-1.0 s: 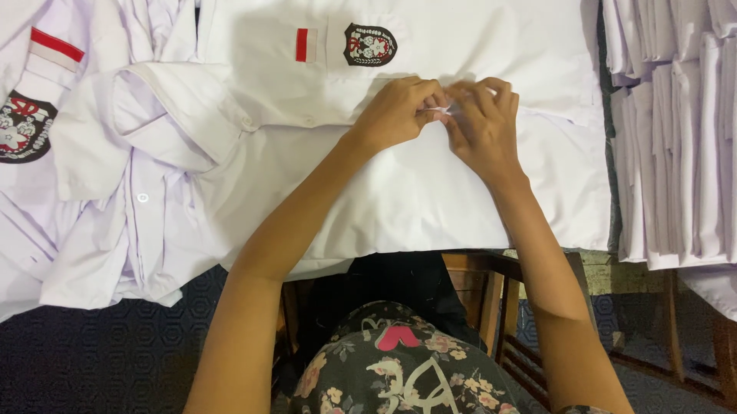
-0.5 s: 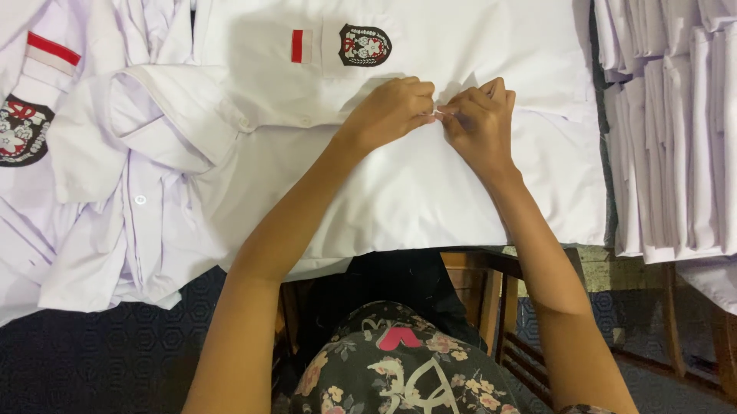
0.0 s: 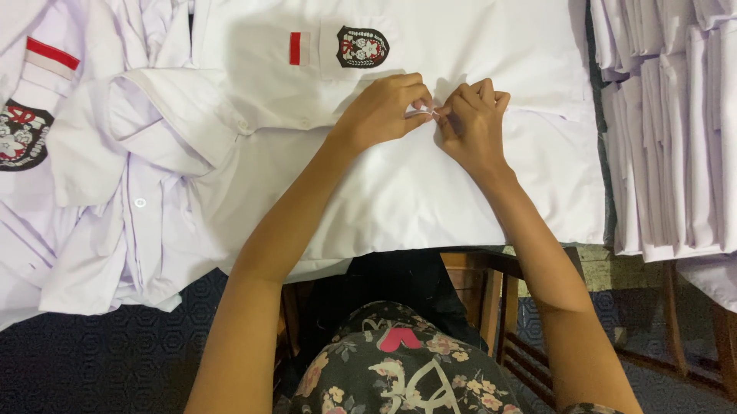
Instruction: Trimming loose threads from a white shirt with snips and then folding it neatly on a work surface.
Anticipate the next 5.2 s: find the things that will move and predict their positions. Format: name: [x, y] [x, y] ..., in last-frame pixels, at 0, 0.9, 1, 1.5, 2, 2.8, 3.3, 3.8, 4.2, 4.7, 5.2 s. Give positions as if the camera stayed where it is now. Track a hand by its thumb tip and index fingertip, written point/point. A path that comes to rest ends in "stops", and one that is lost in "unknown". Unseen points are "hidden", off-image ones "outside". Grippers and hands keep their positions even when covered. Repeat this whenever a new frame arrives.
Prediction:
left hand: [430, 116]/[426, 109] [429, 113]/[429, 110] [429, 115]/[429, 111] [434, 110]/[420, 120] [429, 115]/[423, 123] [501, 98]/[501, 103] [488, 96]/[495, 105] [508, 86]/[501, 101] [509, 90]/[501, 103] [513, 99]/[510, 102] [508, 105]/[512, 98]
right hand: [445, 113]/[445, 118] [441, 108]/[447, 108] [459, 111]/[460, 111] [587, 101]/[574, 83] [571, 102]/[568, 92] [536, 99]/[529, 104] [519, 106]/[527, 96] [514, 108]/[517, 100] [516, 104]/[516, 103] [515, 105]/[516, 104] [517, 100]/[525, 101]

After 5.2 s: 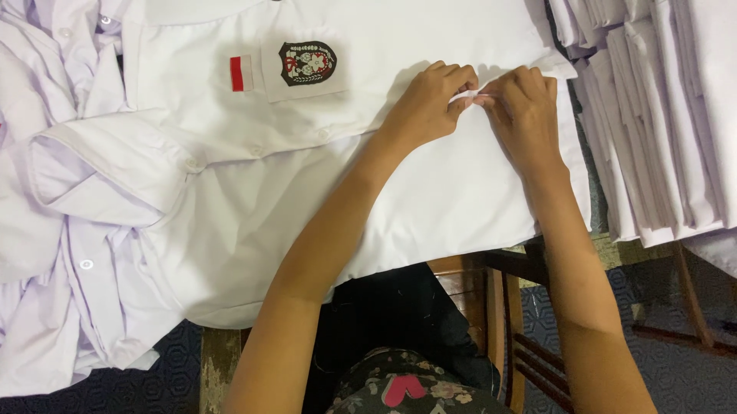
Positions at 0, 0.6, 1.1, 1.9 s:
left hand: [469, 100]/[471, 92] [470, 104]/[468, 97] [467, 107]/[463, 105] [467, 104]/[463, 101]

